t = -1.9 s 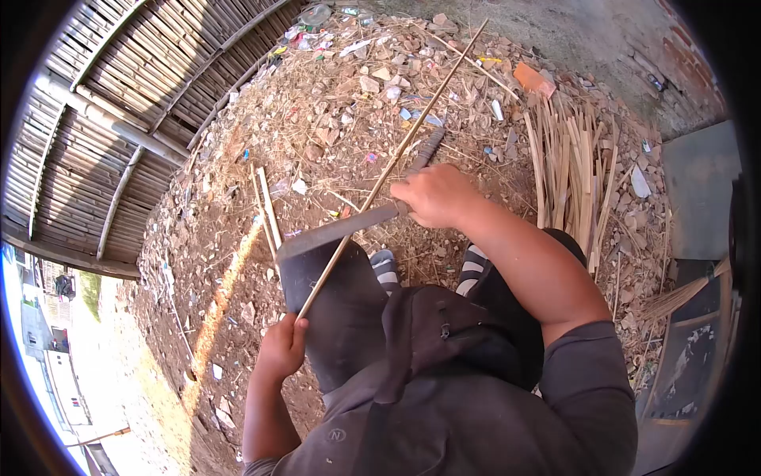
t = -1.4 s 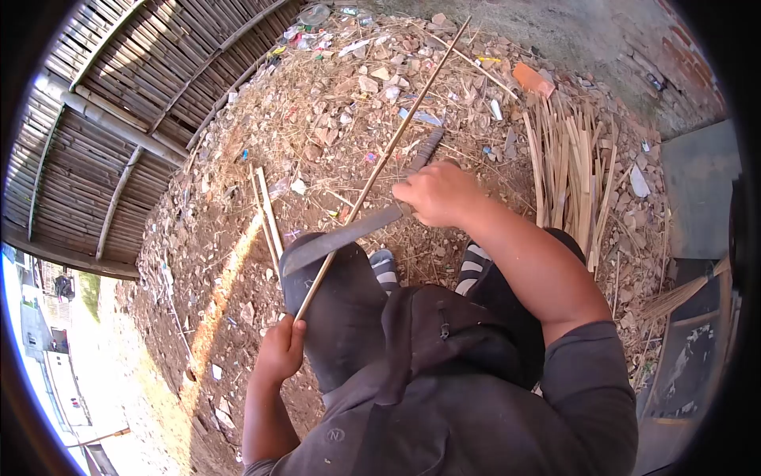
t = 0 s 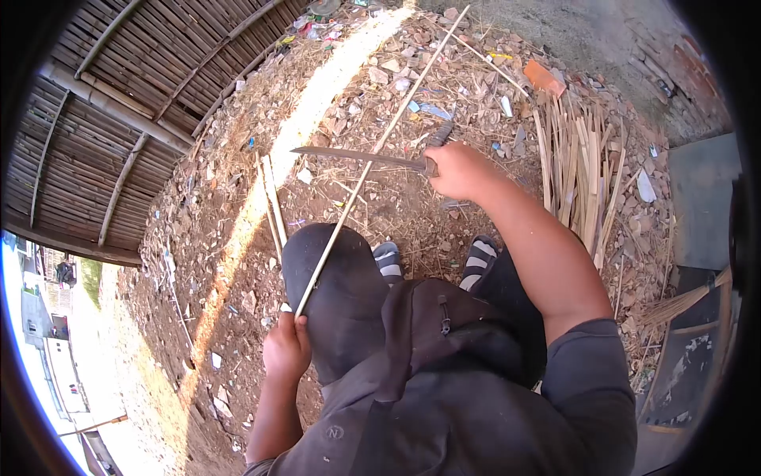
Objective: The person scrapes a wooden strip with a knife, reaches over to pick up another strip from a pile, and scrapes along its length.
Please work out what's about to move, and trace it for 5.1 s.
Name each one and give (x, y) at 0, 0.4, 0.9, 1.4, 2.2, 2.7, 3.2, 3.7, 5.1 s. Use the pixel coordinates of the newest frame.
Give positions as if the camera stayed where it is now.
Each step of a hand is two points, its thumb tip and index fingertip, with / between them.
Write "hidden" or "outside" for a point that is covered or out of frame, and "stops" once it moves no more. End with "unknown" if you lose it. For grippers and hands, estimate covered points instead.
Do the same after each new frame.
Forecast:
long-bladed knife: (373, 157) (380, 155) (376, 149) (365, 156) (369, 153) (371, 150) (407, 103) (355, 208) (358, 209)
left hand: (302, 317)/(293, 324) (301, 316)/(291, 322) (301, 314)/(292, 320) (298, 312)/(290, 319) (294, 318)/(290, 324) (294, 319)/(291, 320) (285, 324)/(285, 331) (294, 328)/(292, 333) (297, 325)/(291, 331)
right hand: (439, 178)/(433, 168) (445, 174)/(438, 163) (439, 172)/(436, 160) (431, 176)/(428, 162) (432, 167)/(431, 156) (433, 169)/(434, 159) (457, 147)/(455, 136) (424, 197)/(418, 182) (432, 190)/(426, 178)

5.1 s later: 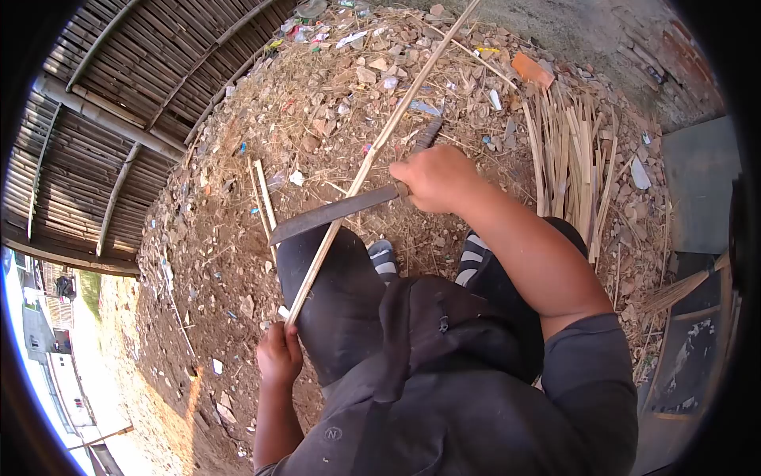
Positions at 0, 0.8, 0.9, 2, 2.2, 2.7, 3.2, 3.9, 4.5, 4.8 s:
long-bladed knife: (347, 207) (341, 190) (344, 212) (358, 149) (361, 155) (364, 146) (471, 119) (344, 187) (361, 150) (345, 224)
right hand: (420, 185)/(413, 173) (410, 185)/(408, 176) (405, 188)/(404, 180) (421, 178)/(419, 168) (430, 168)/(427, 157) (431, 164)/(428, 152) (471, 132)/(476, 123) (412, 190)/(411, 179) (422, 170)/(421, 160) (406, 201)/(405, 189)

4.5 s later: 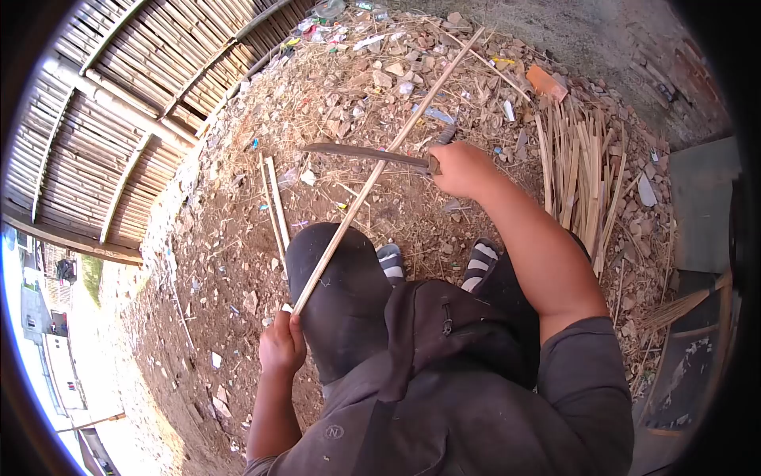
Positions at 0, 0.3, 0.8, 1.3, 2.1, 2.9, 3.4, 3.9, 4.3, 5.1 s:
long-bladed knife: (378, 154) (360, 225) (416, 98) (359, 162) (376, 150) (381, 134) (379, 143) (379, 152) (367, 170) (382, 160)
long thin bamboo strip: (379, 167) (384, 158) (387, 156) (370, 158) (380, 159) (379, 155) (385, 149) (388, 149) (387, 145) (377, 159)
right hand: (437, 177)/(437, 167) (421, 206)/(420, 195) (452, 152)/(459, 140) (414, 193)/(417, 180) (424, 179)/(432, 172) (429, 177)/(433, 164) (430, 177)/(435, 165) (435, 178)/(434, 166) (428, 187)/(431, 177) (443, 174)/(440, 164)

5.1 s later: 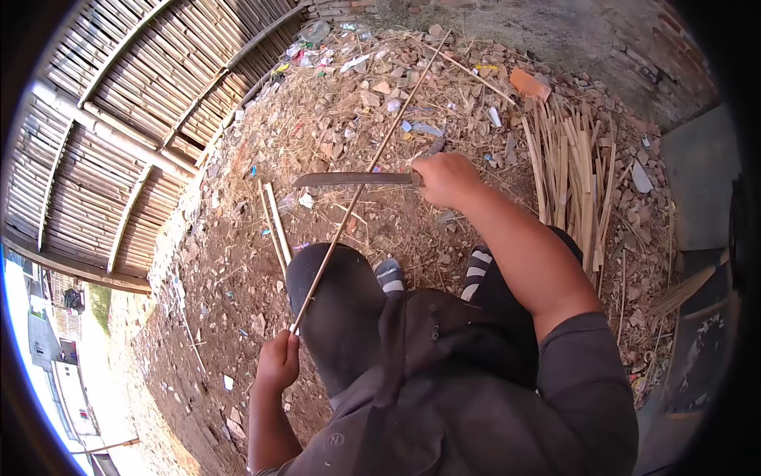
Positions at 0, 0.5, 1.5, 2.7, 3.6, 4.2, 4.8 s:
long-bladed knife: (369, 178) (355, 188) (410, 99) (343, 221) (407, 80) (417, 73) (344, 197)
long thin bamboo strip: (365, 178) (368, 178) (357, 188) (356, 184) (381, 177) (384, 187) (363, 183)
left hand: (295, 338)/(291, 350) (295, 339)/(291, 348) (289, 358)/(285, 368) (300, 349)/(296, 354) (297, 370)/(292, 371) (299, 369)/(296, 372) (303, 354)/(305, 370)
right hand: (427, 186)/(424, 178) (418, 194)/(415, 186) (445, 154)/(454, 144) (403, 212)/(406, 201) (410, 163)/(416, 159) (419, 154)/(416, 150) (415, 206)/(413, 194)

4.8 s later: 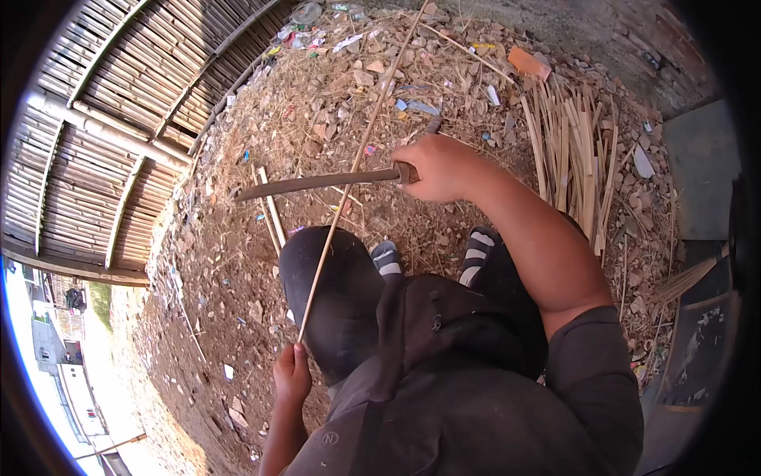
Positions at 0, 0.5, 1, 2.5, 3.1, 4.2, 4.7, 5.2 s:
long-bladed knife: (334, 180) (341, 213) (341, 190) (331, 187) (334, 211) (340, 154) (371, 120) (396, 76)
left hand: (298, 344)/(301, 360) (298, 343)/(298, 358) (302, 339)/(300, 351) (296, 331)/(296, 345) (295, 327)/(299, 345) (292, 325)/(294, 341) (291, 327)/(289, 339) (295, 357)/(293, 370)
right hand: (410, 187)/(408, 175) (410, 202)/(406, 193) (406, 197)/(402, 186) (393, 197)/(393, 184) (397, 201)/(392, 183) (401, 180)/(401, 166) (424, 159)/(430, 148) (400, 142)/(405, 142)

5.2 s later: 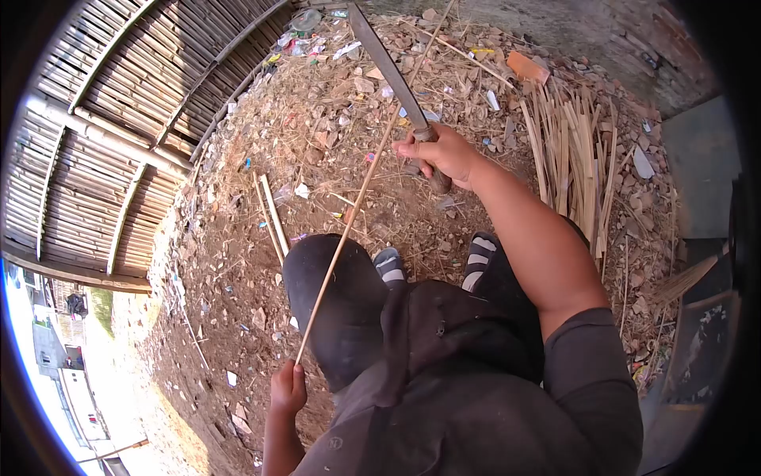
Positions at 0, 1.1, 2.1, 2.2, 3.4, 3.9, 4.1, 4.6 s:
long-bladed knife: (397, 83) (350, 124) (355, 158) (359, 147) (350, 172) (385, 127) (363, 161) (400, 104)
long thin bamboo strip: (370, 174) (408, 145) (381, 158) (379, 159) (387, 156) (391, 161) (399, 152) (400, 155)
left hand: (299, 364)/(297, 377) (376, 256)/(354, 236) (380, 258)/(362, 261) (379, 257)/(361, 260) (384, 264)/(363, 263) (386, 268)/(365, 265) (386, 269)/(364, 267) (380, 269)/(360, 270)
right hand: (402, 149)/(407, 149) (393, 183)/(390, 170) (420, 182)/(418, 170) (421, 173)/(418, 163) (424, 182)/(420, 172) (436, 158)/(437, 149) (437, 174)/(432, 163) (456, 146)/(451, 133)

